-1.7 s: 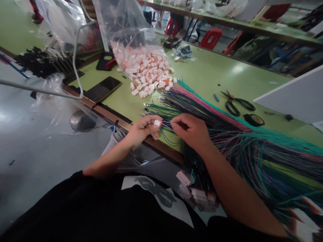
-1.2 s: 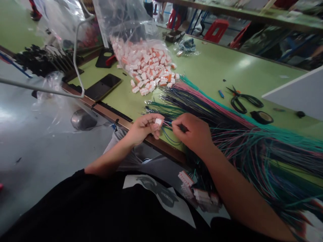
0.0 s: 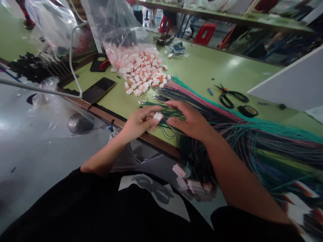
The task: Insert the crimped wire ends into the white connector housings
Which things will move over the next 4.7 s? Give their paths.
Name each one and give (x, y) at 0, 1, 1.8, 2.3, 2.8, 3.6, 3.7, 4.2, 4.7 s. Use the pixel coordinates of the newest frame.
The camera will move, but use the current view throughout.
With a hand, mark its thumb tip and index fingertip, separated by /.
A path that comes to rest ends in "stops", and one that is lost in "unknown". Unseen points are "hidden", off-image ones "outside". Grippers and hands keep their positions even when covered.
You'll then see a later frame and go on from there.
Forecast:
white connector housing with wires: (158, 117) (198, 90) (213, 101) (205, 98) (201, 92) (210, 92) (210, 91) (210, 92) (206, 96)
black tape roll: (248, 111) (248, 111) (248, 111) (230, 106) (216, 102) (204, 116) (204, 116) (201, 116) (195, 98)
left hand: (162, 120)/(165, 112) (195, 103)/(188, 113) (201, 119)/(202, 121) (196, 117)/(197, 117) (193, 112)/(190, 109) (194, 115)/(192, 112) (193, 115)/(192, 112) (196, 111)/(193, 114) (200, 110)/(190, 112)
right hand: (164, 120)/(161, 108) (183, 114)/(178, 112) (210, 99)/(208, 103) unknown

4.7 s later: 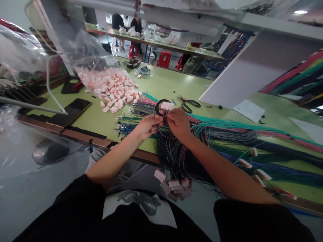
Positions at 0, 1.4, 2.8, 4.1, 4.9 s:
white connector housing with wires: (166, 106) (172, 103) (200, 177) (175, 178) (175, 178)
black tape roll: (163, 108) (171, 121) hidden (193, 110) (193, 110)
left hand: (164, 117)/(158, 120) (165, 118)/(167, 119) (180, 165)/(181, 164) unknown
right hand: (165, 115)/(160, 120) (165, 121)/(166, 123) (187, 103)/(186, 102) (149, 135)/(152, 139) (139, 128)/(138, 133)

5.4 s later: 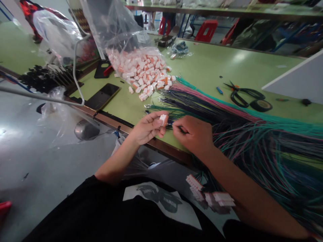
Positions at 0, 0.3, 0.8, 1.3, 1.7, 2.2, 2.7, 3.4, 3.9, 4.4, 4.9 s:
white connector housing: (164, 120) (164, 122) (165, 125) (164, 126) (154, 131) (153, 128) (154, 123) (154, 122) (156, 127) (156, 127) (154, 131)
blue crimped wire: (172, 124) (170, 126) (169, 128) (174, 137) (167, 141) (166, 138) hidden hidden hidden hidden hidden
blue crimped wire: hidden hidden hidden hidden hidden (179, 121) (162, 126) (162, 127) (160, 131) (160, 131) hidden
left hand: (164, 119)/(168, 113) (167, 121)/(168, 118) (167, 124)/(168, 122) (164, 131)/(166, 123) (154, 137)/(160, 130) (155, 133)/(159, 126) (156, 128)/(159, 120) (157, 127)/(159, 120) (162, 133)/(159, 126) (161, 132)/(160, 126) (156, 138)/(160, 130)
right hand: (175, 124)/(173, 130) (174, 126)/(174, 133) (172, 127)/(174, 137) (178, 122)/(176, 124) (182, 124)/(180, 125) (185, 121)/(183, 121) (167, 125)/(163, 129) (167, 127)/(165, 131) (162, 131)/(165, 137) (162, 133)/(164, 138) (187, 116)/(185, 119)

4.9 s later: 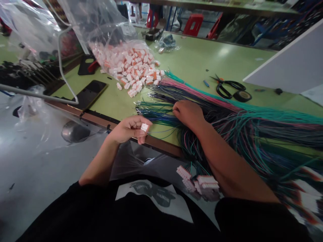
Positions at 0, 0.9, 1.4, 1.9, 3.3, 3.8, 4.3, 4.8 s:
white connector housing: (144, 127) (146, 120) (145, 119) (144, 120) (145, 123) (144, 125) (144, 123) (144, 119)
green crimped wire: (173, 110) (152, 119) (155, 120) (154, 121) (150, 125) hidden hidden hidden
black crimped wire: hidden hidden hidden hidden hidden (181, 104) (181, 102) (160, 108)
left hand: (146, 134)/(150, 125) (150, 125)/(151, 118) (148, 123)/(150, 115) (148, 124)/(148, 116) (151, 129)/(149, 120) (146, 132)/(148, 122) (148, 129)/(149, 120) (148, 124)/(149, 115)
right hand: (177, 110)/(175, 113) (157, 119)/(151, 120) (160, 119)/(157, 123) (159, 120)/(157, 125) (153, 126)/(155, 132) (185, 104)/(181, 105) (187, 103)/(183, 105) (166, 109)/(162, 108)

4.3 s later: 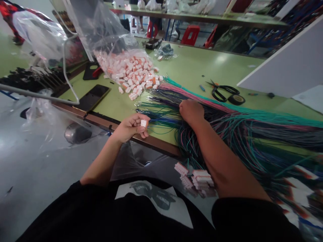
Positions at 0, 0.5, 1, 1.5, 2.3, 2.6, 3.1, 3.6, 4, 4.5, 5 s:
white connector housing: (144, 123) (145, 119) (144, 118) (146, 119) (149, 122) (148, 123) (145, 121) (142, 115) (143, 117) (143, 116) (145, 118)
black crimped wire: (179, 105) (159, 110) (152, 121) (152, 121) (152, 124) hidden hidden hidden hidden hidden hidden
gray crimped wire: hidden hidden hidden hidden hidden hidden (181, 102) (186, 93) (148, 117) stops
left hand: (147, 128)/(148, 120) (148, 123)/(149, 116) (149, 123)/(149, 116) (149, 123)/(150, 116) (153, 126)/(154, 121) (152, 128)/(154, 122) (150, 125)/(149, 119) (146, 119)/(145, 113) (147, 120)/(147, 114) (147, 120)/(148, 113) (150, 121)/(152, 116)
right hand: (184, 106)/(181, 107) (164, 110)/(161, 110) (156, 121)/(156, 125) (157, 121)/(156, 126) (155, 124)/(155, 129) (162, 117)/(159, 120) (183, 104)/(180, 105) (187, 96)/(185, 96) (152, 118)/(148, 120) (154, 116)/(154, 120) (152, 118)/(153, 123)

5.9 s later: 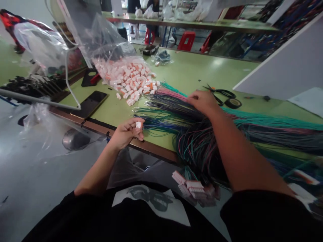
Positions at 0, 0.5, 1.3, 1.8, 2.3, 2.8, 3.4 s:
pink crimped wire: (186, 99) (202, 98) (194, 93) (150, 122) stops
right hand: (184, 102)/(183, 104) (200, 95)/(193, 100) (194, 96)/(190, 100) (153, 121)/(151, 124) (151, 123)/(151, 127) (153, 123)/(152, 127) (153, 122)/(154, 126)

